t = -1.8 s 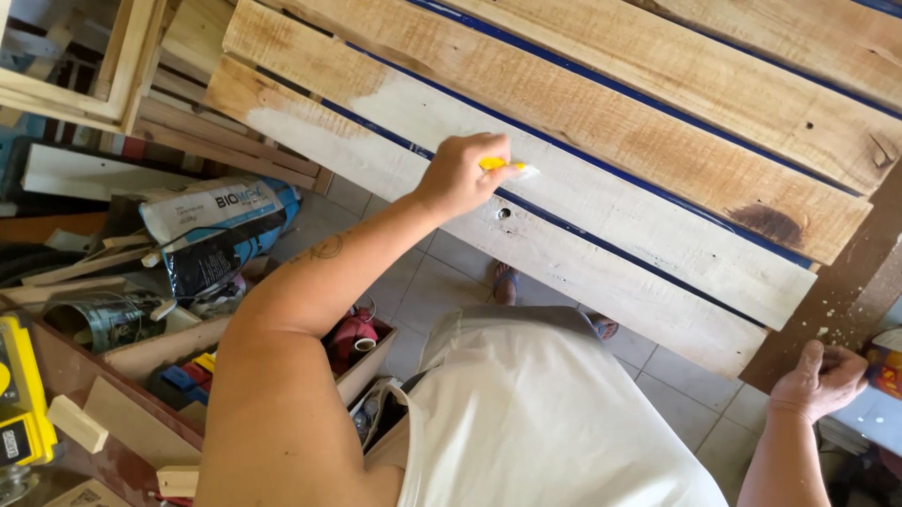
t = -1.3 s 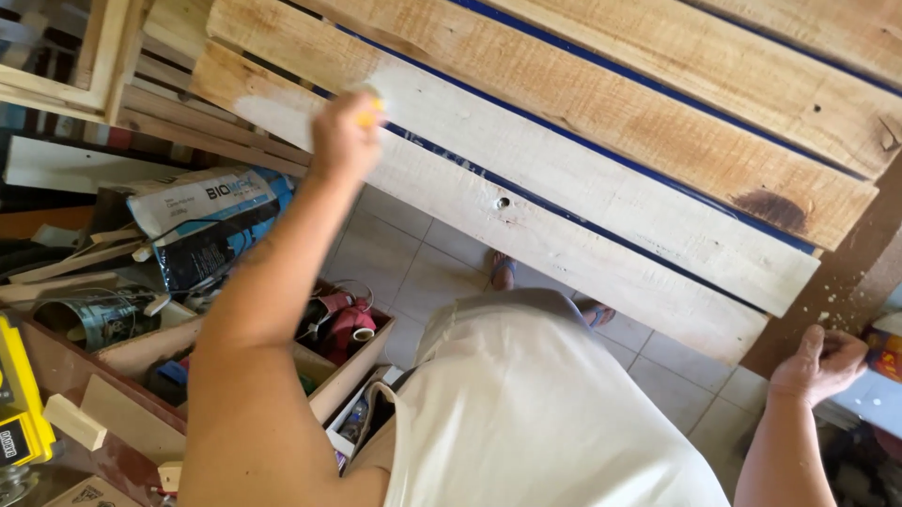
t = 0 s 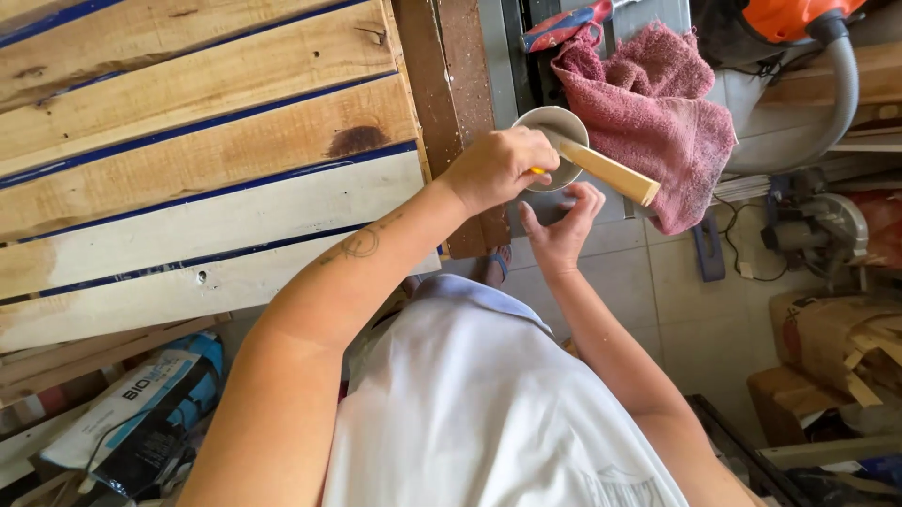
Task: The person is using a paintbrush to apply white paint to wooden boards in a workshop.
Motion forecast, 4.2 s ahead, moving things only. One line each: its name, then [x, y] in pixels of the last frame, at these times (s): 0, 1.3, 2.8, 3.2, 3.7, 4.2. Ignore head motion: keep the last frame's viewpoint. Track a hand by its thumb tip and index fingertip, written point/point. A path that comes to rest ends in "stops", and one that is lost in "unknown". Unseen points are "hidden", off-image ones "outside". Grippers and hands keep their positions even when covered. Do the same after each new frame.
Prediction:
yellow-handled paintbrush: [540, 170] [89, 323] [40, 331] outside outside outside
open can of white paint: [551, 146] [227, 251] [70, 279] [44, 302] [48, 300] [54, 308]
wooden stirring stick: [602, 166] [194, 282] [14, 305] outside outside [9, 323]
left hand: [559, 175]/[555, 172] [31, 342]/[57, 335] [54, 349]/[48, 359] outside outside outside
right hand: [519, 203]/[569, 190] [159, 295]/[189, 256] [9, 343]/[31, 271] outside/[1, 299] [11, 358]/outside [21, 370]/[16, 281]

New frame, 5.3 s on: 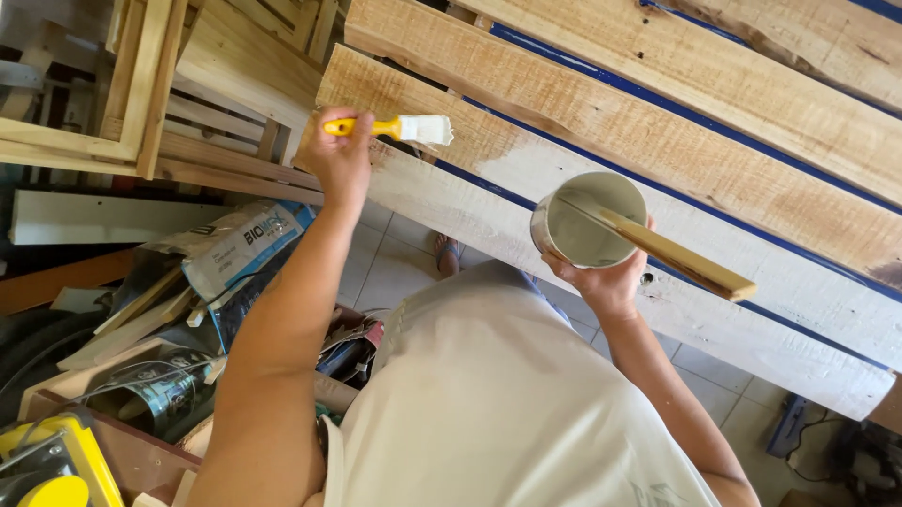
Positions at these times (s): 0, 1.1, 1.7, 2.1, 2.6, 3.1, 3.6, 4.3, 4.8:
yellow-handled paintbrush: [390, 128] [497, 176] [467, 124] [533, 140] [464, 102] [390, 66] [412, 92] [335, 103] [373, 136]
open can of white paint: [591, 221] [638, 230] [657, 240] [657, 241] [660, 248] [665, 255] [662, 251] [644, 251] [624, 244]
wooden stirring stick: [662, 249] [716, 275] [730, 287] [725, 288] [728, 294] [727, 301] [725, 298] [706, 296] [686, 287]
left hand: [369, 111]/[358, 113] [499, 170]/[497, 173] [470, 129]/[462, 121] [553, 150]/[538, 142] [488, 106]/[479, 102] [399, 48]/[389, 53] [415, 73]/[406, 77] [332, 104]/[337, 108] [370, 142]/[363, 138]
right hand: [543, 260]/[609, 211] [576, 275]/[648, 223] [596, 285]/[672, 232] [596, 285]/[678, 233] [603, 292]/[689, 240] [600, 294]/[690, 242] [601, 294]/[690, 238] [583, 297]/[672, 235] [563, 292]/[648, 224]

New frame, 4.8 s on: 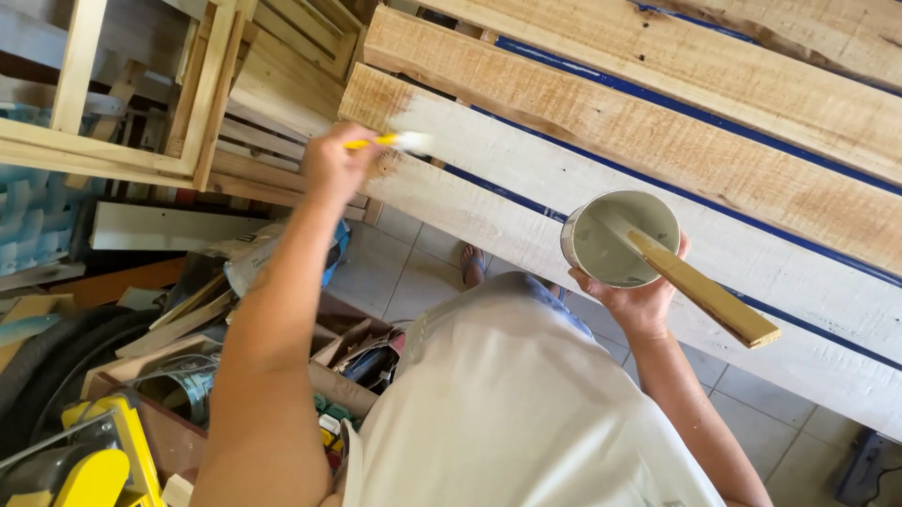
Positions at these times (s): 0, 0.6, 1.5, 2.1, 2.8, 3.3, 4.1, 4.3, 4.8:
yellow-handled paintbrush: [385, 141] [404, 150] [578, 241] [506, 195] [338, 132] [391, 153] [320, 88] [359, 97] [365, 79]
open can of white paint: [623, 239] [609, 241] [575, 226] [580, 226] [554, 219] [555, 227] [557, 228] [560, 230] [565, 230]
wooden stirring stick: [688, 282] [675, 284] [639, 249] [658, 218] [635, 209] [644, 222] [647, 227] [650, 232] [655, 233]
left hand: [382, 146]/[375, 143] [404, 152]/[399, 154] [578, 269]/[568, 273] [495, 163]/[483, 167] [311, 119]/[302, 123] [401, 164]/[396, 163] [312, 71]/[305, 76] [363, 91]/[367, 95] [371, 66]/[370, 83]
right hand: [562, 287]/[648, 219] [551, 286]/[638, 217] [543, 273]/[615, 200] [546, 274]/[625, 197] [512, 264]/[583, 197] [521, 271]/[589, 212] [513, 275]/[582, 208] stops

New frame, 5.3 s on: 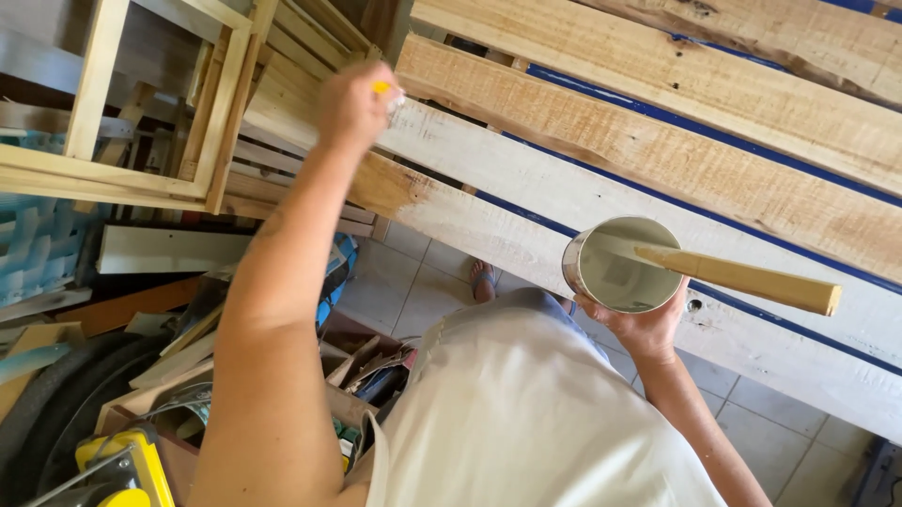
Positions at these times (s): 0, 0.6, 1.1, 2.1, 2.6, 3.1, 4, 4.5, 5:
yellow-handled paintbrush: [388, 93] [369, 91] [344, 106] [568, 283] [584, 238] [416, 210] [374, 225] [436, 254] [421, 223]
open can of white paint: [624, 265] [637, 272] [619, 263] [595, 262] [615, 268] [596, 249] [583, 253] [589, 252] [596, 255]
wooden stirring stick: [726, 275] [738, 284] [720, 269] [676, 265] [698, 280] [690, 251] [681, 251] [687, 251] [695, 258]
left hand: [388, 83]/[391, 90] [376, 86]/[370, 89] [349, 107]/[342, 104] [579, 307]/[577, 295] [584, 214]/[575, 209] [366, 188]/[360, 193] [370, 223]/[363, 225] [434, 261]/[428, 263] [435, 226]/[426, 229]
right hand: [565, 316]/[641, 248] [571, 329]/[646, 259] [558, 325]/[626, 248] [553, 302]/[629, 231] [574, 309]/[646, 231] [549, 300]/[620, 231] [532, 310]/[591, 233] [539, 309]/[598, 230] [545, 317]/[607, 235]

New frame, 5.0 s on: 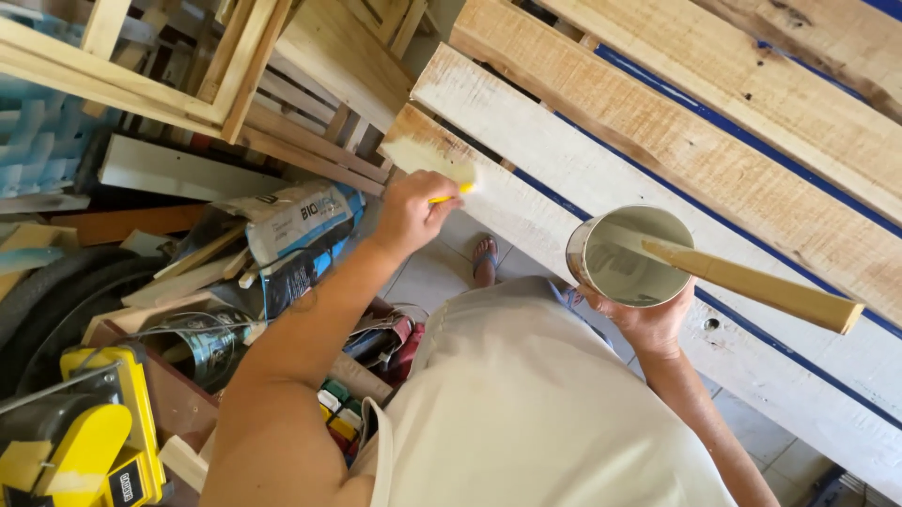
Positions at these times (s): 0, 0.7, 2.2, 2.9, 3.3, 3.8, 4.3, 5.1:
yellow-handled paintbrush: [454, 190] [442, 146] [447, 192] [672, 317] [633, 256] [468, 197] [416, 103] [440, 75]
open can of white paint: [633, 256] [641, 255] [629, 266] [660, 291] [684, 285] [637, 240] [591, 229] [615, 238]
wooden stirring stick: [738, 277] [746, 279] [721, 292] [719, 288] [764, 286] [727, 240] [680, 234] [705, 251]
left hand: [467, 196]/[457, 198] [443, 145]/[436, 147] [444, 199]/[424, 193] [692, 335]/[671, 326] [617, 215]/[597, 208] [420, 166]/[418, 171] [425, 109]/[419, 108] [453, 79]/[444, 80]
right hand: [566, 309]/[649, 237] [571, 312]/[656, 237] [577, 310]/[673, 237] [612, 330]/[697, 256] [643, 332]/[725, 252] [571, 281]/[661, 221] [530, 262]/[618, 213] [555, 268]/[634, 225]

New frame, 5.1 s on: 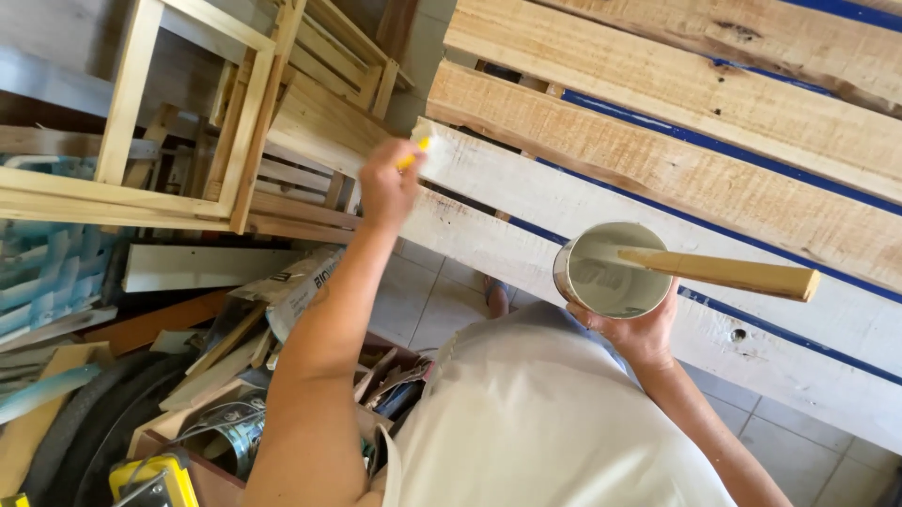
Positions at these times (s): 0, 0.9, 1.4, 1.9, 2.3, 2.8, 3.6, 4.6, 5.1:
yellow-handled paintbrush: [417, 149] [466, 150] [404, 134] [383, 129] [381, 153] [498, 210] [537, 174] [751, 248] [736, 307]
open can of white paint: [615, 270] [651, 284] [667, 297] [653, 291] [644, 290] [649, 287] [755, 312] [881, 344] [878, 347]
wooden stirring stick: [705, 269] [745, 291] [765, 309] [756, 299] [742, 295] [748, 293] [879, 336] outside outside
left hand: [430, 150]/[422, 152] [474, 158]/[467, 161] [406, 139]/[405, 146] [385, 132]/[379, 128] [390, 155]/[383, 153] [510, 217]/[505, 221] [532, 168]/[530, 168] [745, 244]/[736, 240] [720, 310]/[714, 305]
right hand: [563, 309]/[630, 254] [615, 331]/[680, 269] [653, 346]/[694, 277] [674, 343]/[682, 269] [689, 337]/[673, 267] [715, 322]/[675, 259] [838, 339]/[761, 283] [867, 382]/outside [818, 378]/outside

